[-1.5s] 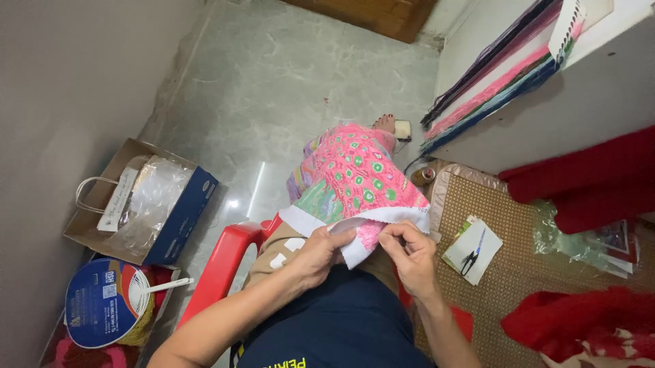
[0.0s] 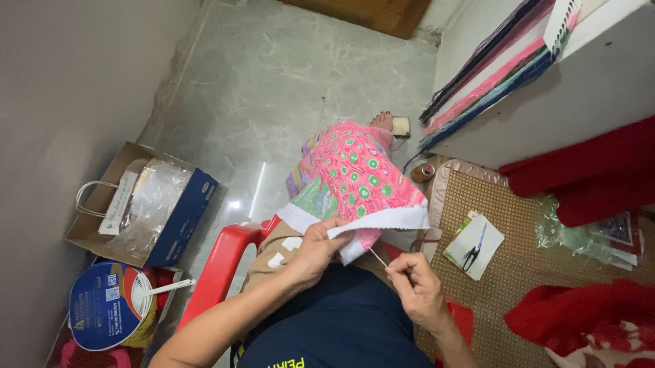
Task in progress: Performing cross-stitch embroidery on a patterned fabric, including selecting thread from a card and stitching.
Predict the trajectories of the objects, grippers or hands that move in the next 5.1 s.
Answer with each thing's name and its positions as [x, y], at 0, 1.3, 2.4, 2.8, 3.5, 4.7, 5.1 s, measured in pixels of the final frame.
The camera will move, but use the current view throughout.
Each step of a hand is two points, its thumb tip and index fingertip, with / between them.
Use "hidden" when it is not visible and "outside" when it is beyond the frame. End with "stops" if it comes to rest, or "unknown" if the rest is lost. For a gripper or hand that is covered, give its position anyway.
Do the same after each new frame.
pink patterned cross-stitch fabric: [353, 184] [331, 171] [328, 170] [337, 171] [369, 171] [352, 173] [351, 155]
black thread snips: [471, 258] [471, 258] [455, 254] [447, 263] [438, 243] [378, 256] [466, 248]
needle with short pink thread: [380, 259] hidden hidden hidden hidden [348, 243] [361, 218]
left hand: [350, 237]/[355, 231] [292, 225]/[295, 228] [293, 224]/[297, 224] [303, 226]/[307, 219] [352, 209]/[353, 212] [334, 223]/[337, 224] [353, 214]/[357, 216]
right hand: [390, 274]/[393, 269] [478, 245]/[477, 246] [453, 244]/[459, 260] [449, 260]/[449, 264] [436, 254]/[432, 229] [387, 267]/[381, 248] [467, 256]/[462, 251]

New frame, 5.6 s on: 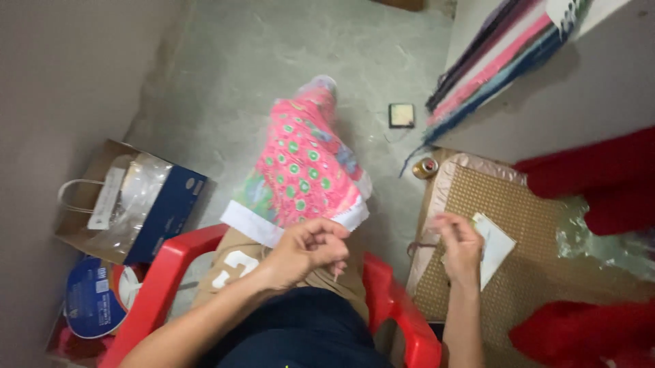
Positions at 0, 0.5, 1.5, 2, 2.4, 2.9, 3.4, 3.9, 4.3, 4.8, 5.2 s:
pink patterned cross-stitch fabric: [302, 169] [302, 169] [302, 169] [293, 175] [303, 181] [302, 179] [296, 168] [319, 115] stops
white card of colored threads: [501, 63] [501, 63] [501, 63] [501, 63] [501, 63] [501, 63] [501, 63] [501, 63] [508, 54] [528, 34] [473, 32]
needle with short pink thread: [337, 272] [336, 247] [334, 224] hidden hidden hidden hidden hidden hidden hidden hidden
left hand: [344, 252]/[345, 236] [331, 256]/[332, 242] [265, 217]/[271, 214] [310, 249]/[320, 226] [322, 282]/[329, 281] [319, 283]/[339, 281] [310, 292]/[342, 279] [320, 205]/[335, 198] [359, 142]/[371, 142] [370, 127]/[378, 129] [448, 55]/[457, 45]
right hand: [442, 220]/[439, 218] [347, 251]/[341, 249] [349, 231]/[344, 228] [337, 209]/[331, 200] [340, 216]/[331, 210] [328, 217]/[325, 215] [319, 216]/[319, 204] [567, 27]/outside [538, 0]/outside outside outside

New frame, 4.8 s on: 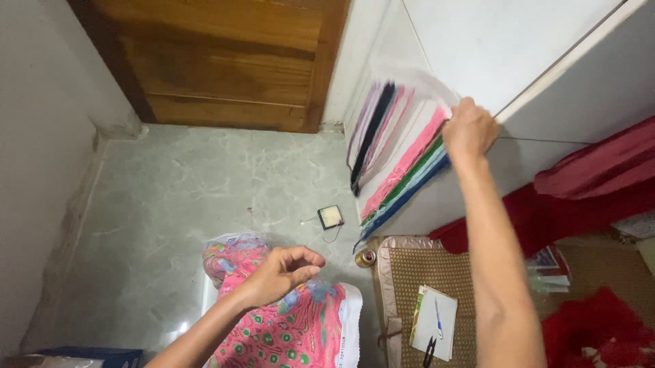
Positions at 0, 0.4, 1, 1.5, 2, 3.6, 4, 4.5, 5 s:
white card of colored threads: [404, 143] [368, 158] [340, 204] [337, 209] [337, 215] [407, 146] [393, 166] [403, 170] [403, 170]
long pink thread strand: hidden hidden hidden hidden [345, 223] [337, 214] [153, 241] [240, 266] [297, 356]
left hand: [315, 272]/[322, 270] [360, 201]/[365, 193] [366, 213]/[361, 212] [365, 215]/[358, 215] [353, 211]/[352, 213] outside [151, 224]/[150, 224] [234, 260]/[234, 262] [293, 336]/[290, 335]
right hand: [458, 107]/[460, 114] [427, 145]/[429, 142] [400, 206]/[394, 205] [398, 212]/[391, 210] [396, 215]/[388, 214] [449, 134]/[457, 123] [427, 146]/[434, 137] outside/[351, 352] unknown

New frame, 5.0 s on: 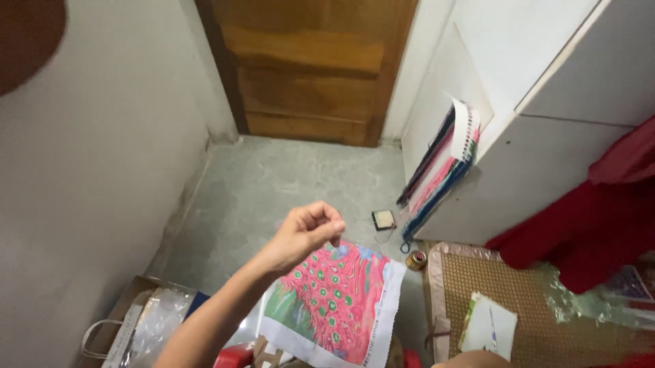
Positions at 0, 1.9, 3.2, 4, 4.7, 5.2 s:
long pink thread strand: [346, 241] [412, 360] outside stops
left hand: [345, 225]/[343, 227] [310, 327]/[312, 323] [332, 336]/[331, 328] outside/[346, 344] stops

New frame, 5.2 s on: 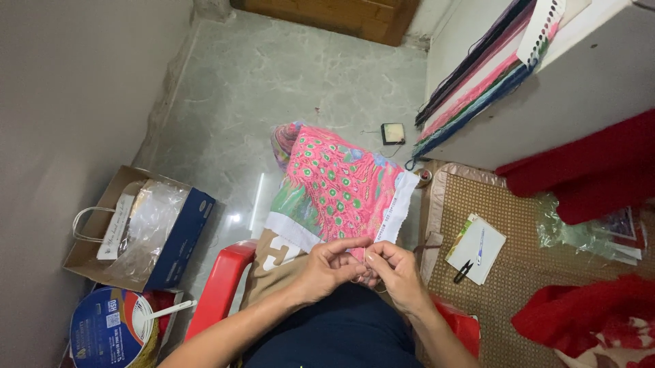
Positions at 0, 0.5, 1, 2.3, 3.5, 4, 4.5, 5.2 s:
long pink thread strand: [364, 260] [361, 256] [360, 256] [360, 256] [356, 249] [376, 295] [386, 306] [405, 328]
left hand: [362, 271]/[369, 240] [355, 258]/[356, 257] [353, 256]/[356, 255] [354, 253]/[358, 256] [342, 238]/[343, 242] [344, 292]/[347, 297] [393, 354]/[393, 357] [370, 344]/[388, 324]
right hand: [370, 256]/[364, 261] [368, 258]/[365, 258] [366, 260]/[362, 259] [367, 259]/[363, 258] [377, 260]/[374, 258] [438, 316]/[446, 319] [484, 346]/[479, 341] [422, 302]/[420, 304]

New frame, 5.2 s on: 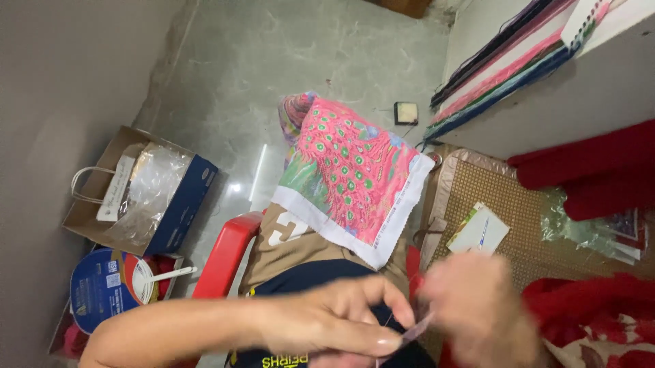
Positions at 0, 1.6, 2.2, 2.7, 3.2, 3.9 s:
long pink thread strand: [414, 330] [413, 224] [396, 282] [347, 304] [357, 279] [424, 204]
left hand: [379, 347]/[398, 326] [407, 225]/[409, 230] [387, 202]/[378, 207] [347, 340]/[344, 345] [379, 351]/[368, 356] [179, 210]/[177, 210]
right hand: [432, 303]/[431, 306] [540, 189]/[536, 188] outside unknown

